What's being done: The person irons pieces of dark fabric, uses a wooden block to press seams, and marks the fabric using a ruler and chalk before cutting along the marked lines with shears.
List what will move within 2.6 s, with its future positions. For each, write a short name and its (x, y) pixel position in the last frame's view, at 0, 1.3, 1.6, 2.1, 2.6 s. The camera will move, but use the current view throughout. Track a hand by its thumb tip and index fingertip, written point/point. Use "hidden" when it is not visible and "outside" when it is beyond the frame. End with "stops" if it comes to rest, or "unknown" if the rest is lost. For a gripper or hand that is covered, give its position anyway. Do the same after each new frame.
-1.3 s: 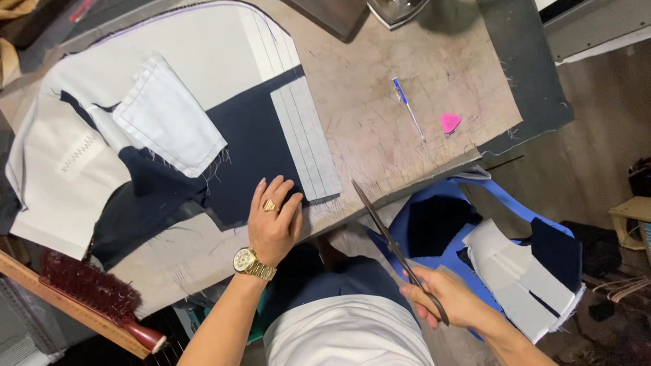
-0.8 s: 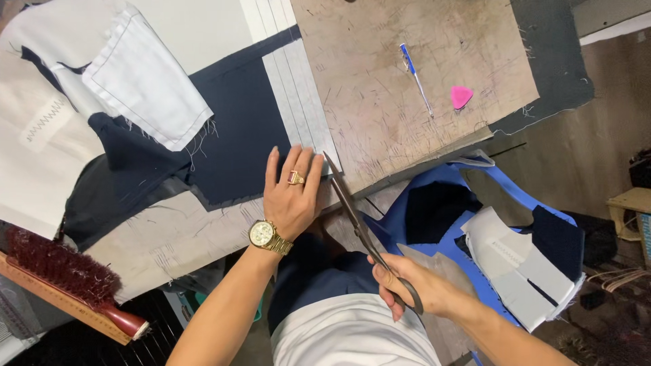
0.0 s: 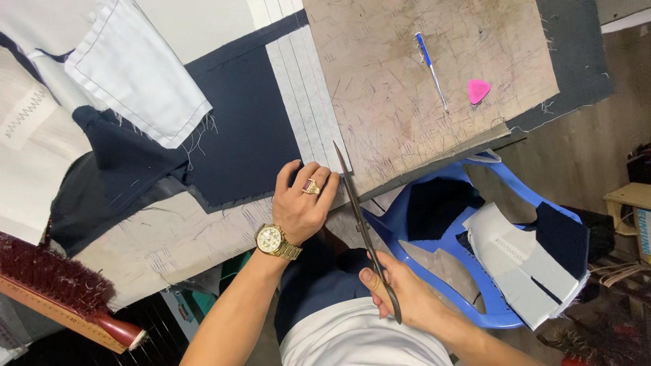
large metal tailor's shears: (366, 234) (364, 235) (364, 236) (364, 225) (357, 208)
right hand: (360, 271)/(361, 273) (356, 269)/(356, 267) (356, 268)/(356, 267) (357, 263)/(357, 251) (346, 247)/(351, 239)

